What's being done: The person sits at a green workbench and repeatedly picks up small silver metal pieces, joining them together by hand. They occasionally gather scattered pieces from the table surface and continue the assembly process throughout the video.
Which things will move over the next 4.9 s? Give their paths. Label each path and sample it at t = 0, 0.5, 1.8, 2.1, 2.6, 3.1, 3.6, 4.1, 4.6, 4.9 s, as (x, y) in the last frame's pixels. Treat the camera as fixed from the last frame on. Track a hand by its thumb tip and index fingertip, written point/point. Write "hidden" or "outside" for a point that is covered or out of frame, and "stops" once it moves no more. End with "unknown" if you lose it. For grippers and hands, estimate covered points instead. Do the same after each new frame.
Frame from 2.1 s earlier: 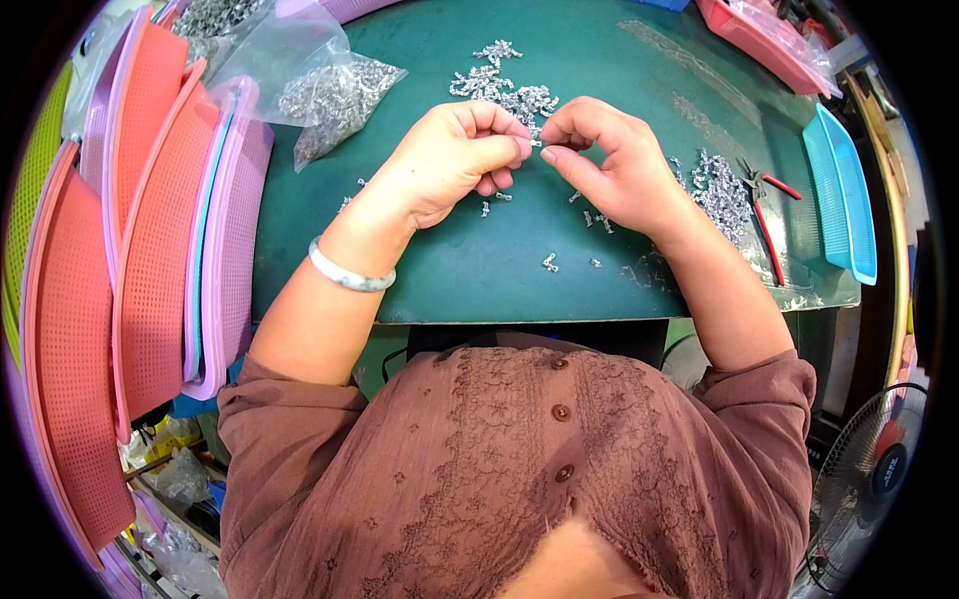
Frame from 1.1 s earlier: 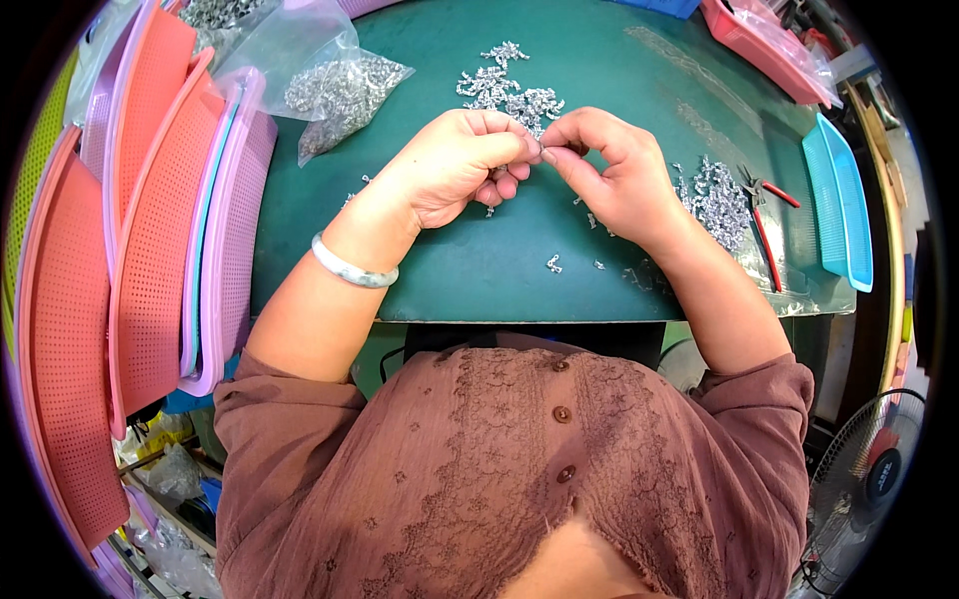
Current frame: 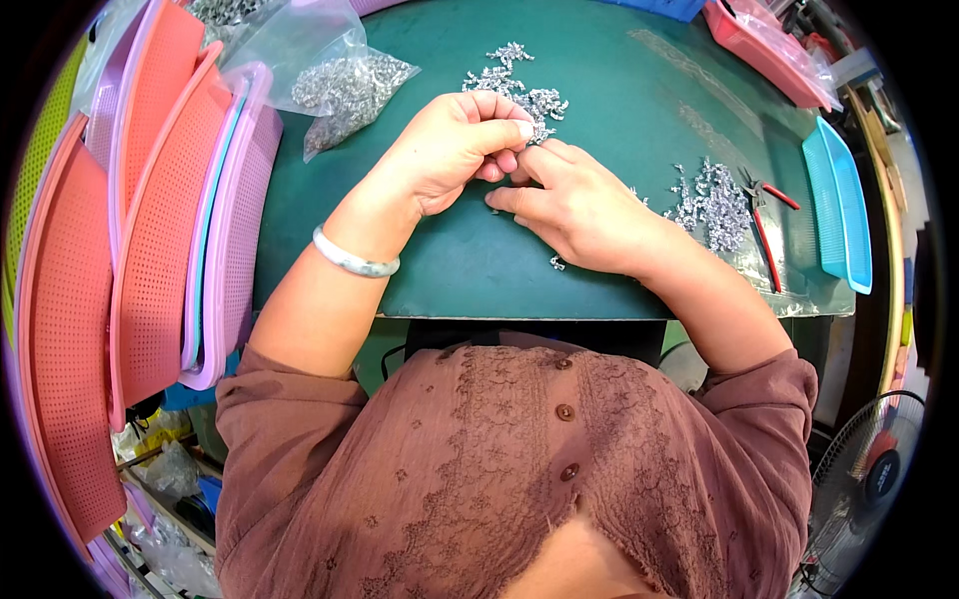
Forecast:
small silver metal piece: (494, 210) (533, 188) (563, 142) (560, 141) (558, 138) hidden hidden hidden hidden hidden
small silver metal piece: hidden hidden hidden hidden hidden hidden (532, 171) (538, 177) (552, 145) (551, 143)
left hand: (527, 128)/(528, 127) (532, 131)/(534, 127) (557, 143)/(556, 151) (552, 137)/(553, 148) (553, 145)/(555, 141) (523, 110)/(525, 115) (504, 110)/(515, 107) (522, 123)/(527, 128) (542, 136)/(545, 151) (540, 134)/(545, 151)
right hand: (525, 213)/(514, 202) (549, 193)/(548, 187) (577, 146)/(567, 107) (577, 144)/(570, 112) (574, 148)/(571, 139) (574, 142)/(555, 119) (587, 146)/(564, 137) (551, 170)/(548, 168) (568, 142)/(554, 132) (569, 144)/(556, 135)

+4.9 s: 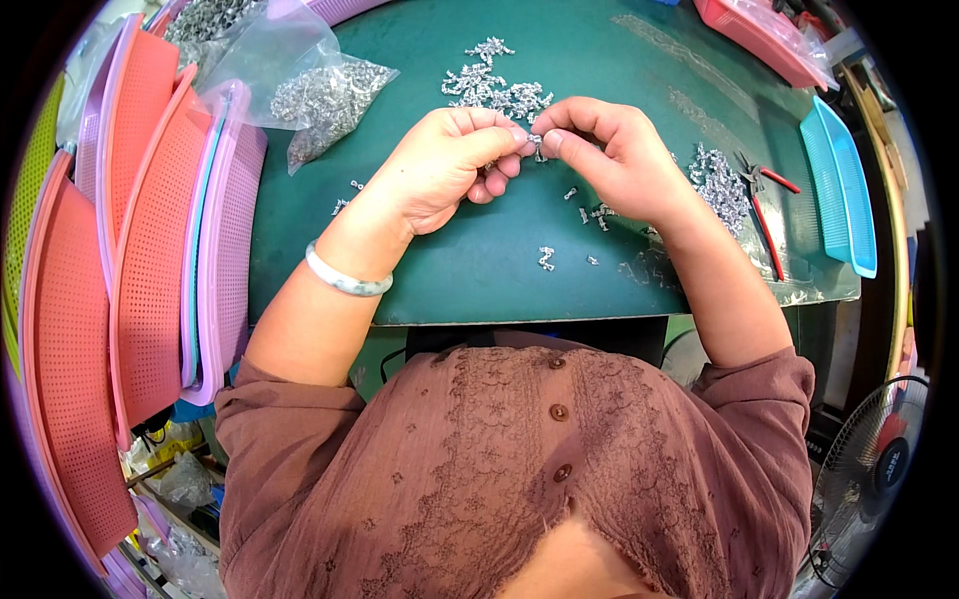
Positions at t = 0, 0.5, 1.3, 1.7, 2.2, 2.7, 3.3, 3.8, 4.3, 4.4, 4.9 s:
right hand: (553, 139)/(540, 131) (550, 135)/(536, 137) (549, 141)/(545, 141) (555, 139)/(550, 129) (555, 139)/(541, 129) (554, 143)/(542, 131) (554, 147)/(546, 139) (553, 144)/(546, 138) (551, 140)/(540, 143) stops

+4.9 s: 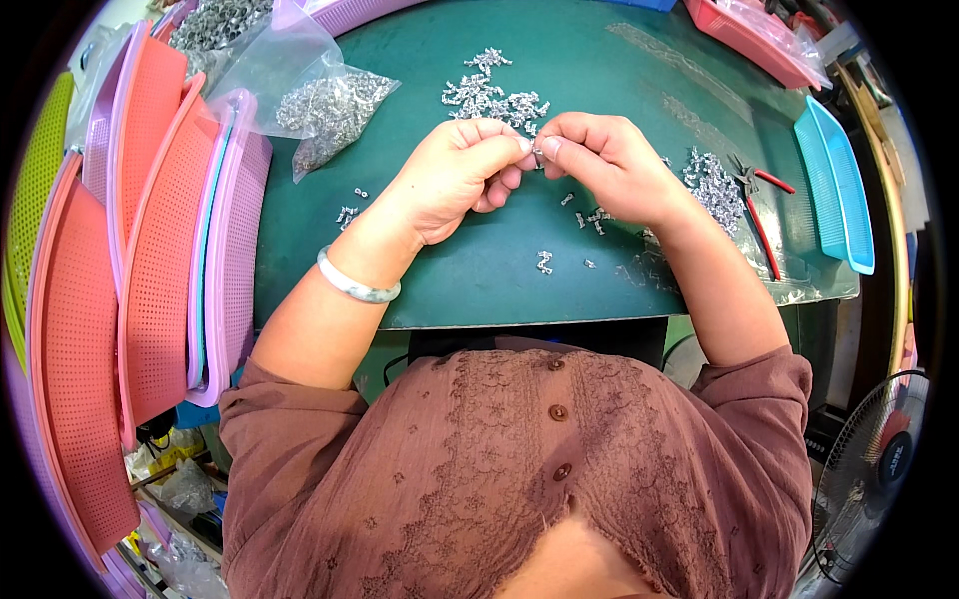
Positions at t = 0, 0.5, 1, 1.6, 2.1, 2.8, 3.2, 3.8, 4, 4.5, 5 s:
handful of silver metal pieces: hidden hidden hidden hidden hidden hidden hidden (487, 164) (493, 143) hidden hidden
left hand: (522, 141)/(527, 161) (523, 144)/(527, 168) (554, 216)/(528, 226) (525, 142)/(528, 156) (525, 141)/(528, 155) (526, 139)/(531, 149) (522, 139)/(526, 155) (505, 141)/(520, 138) (494, 142)/(516, 130) (500, 145)/(516, 139) (505, 141)/(517, 141)
right hand: (546, 145)/(539, 157) (559, 129)/(552, 138) (564, 161)/(564, 151) (554, 148)/(553, 141) (549, 142)/(546, 144) (547, 151)/(546, 145) (549, 152)/(545, 145) (557, 166)/(561, 158) (551, 171)/(560, 165) (547, 164)/(553, 160) (545, 158)/(547, 158)

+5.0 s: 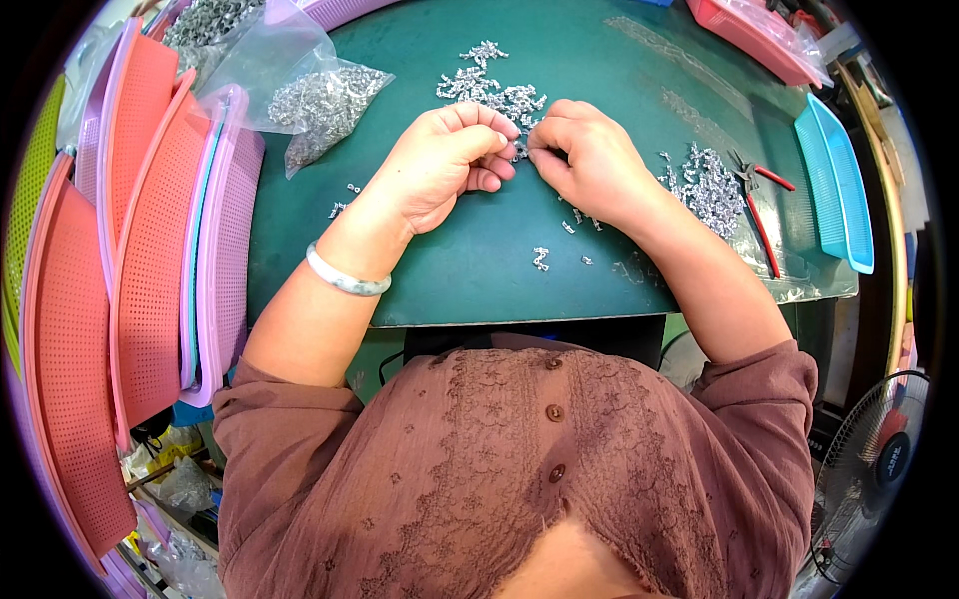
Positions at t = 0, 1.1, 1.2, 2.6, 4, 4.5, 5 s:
small silver metal piece: hidden hidden hidden hidden hidden (515, 163) (522, 144)
left hand: (501, 135)/(513, 135) (525, 139)/(526, 146) (526, 139)/(527, 146) (518, 135)/(517, 142) (520, 139)/(524, 135) (485, 120)/(500, 112) (505, 130)/(509, 143)
right hand: (542, 152)/(544, 152) (544, 145)/(542, 140) (544, 145)/(542, 140) (542, 137)/(547, 130) (543, 138)/(537, 129) (530, 165)/(539, 158) (538, 149)/(542, 142)

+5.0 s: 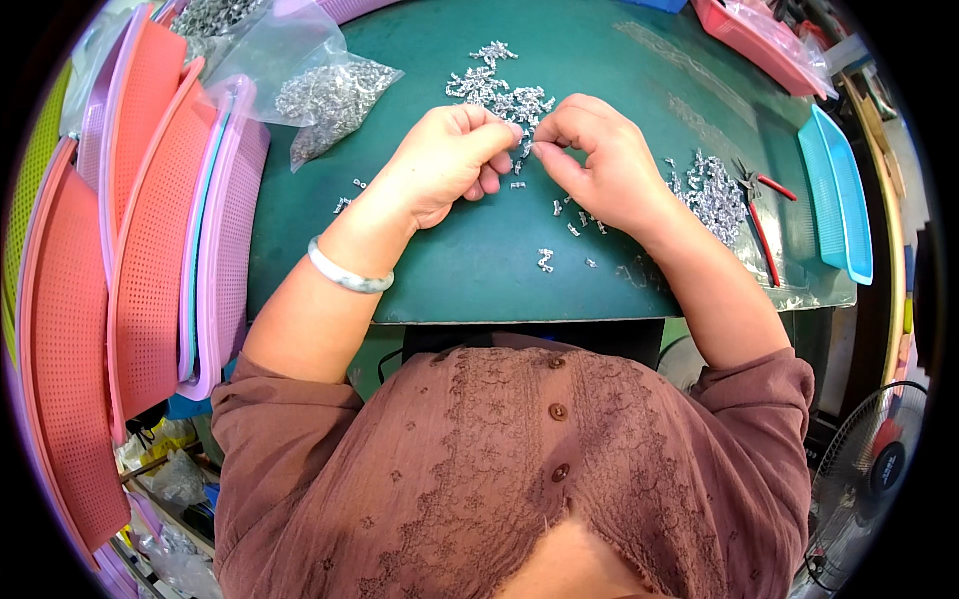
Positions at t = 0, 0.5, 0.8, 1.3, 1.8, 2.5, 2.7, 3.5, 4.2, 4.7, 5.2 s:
handful of silver metal pieces: hidden hidden hidden hidden (478, 144) hidden hidden hidden hidden (489, 157) (495, 172)
left hand: (513, 131)/(516, 144) (526, 138)/(528, 147) (530, 145)/(533, 147) (532, 150)/(532, 146) (493, 117)/(505, 112) (527, 139)/(527, 149) (525, 138)/(526, 145) (531, 148)/(531, 145) (514, 127)/(516, 128) (509, 125)/(512, 134) (520, 140)/(528, 152)

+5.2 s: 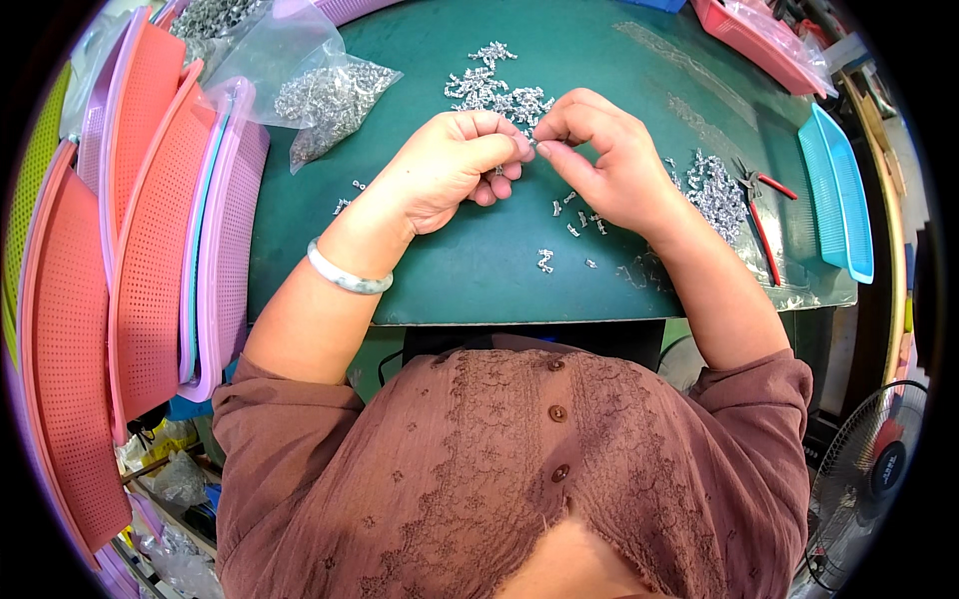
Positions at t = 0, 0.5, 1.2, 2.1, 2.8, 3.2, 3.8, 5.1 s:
handful of silver metal pieces: (494, 172) hidden hidden hidden hidden hidden hidden (470, 148)
left hand: (520, 140)/(528, 153) (524, 144)/(526, 146) (541, 207)/(538, 207) (531, 144)/(530, 148) (523, 141)/(532, 150) (524, 139)/(532, 152) (528, 140)/(529, 147) (503, 110)/(501, 117)
right hand: (551, 147)/(551, 139) (549, 157)/(540, 145) (552, 160)/(550, 155) (554, 138)/(540, 124) (553, 141)/(548, 137) (552, 144)/(544, 138) (552, 147)/(540, 138) (537, 154)/(532, 143)

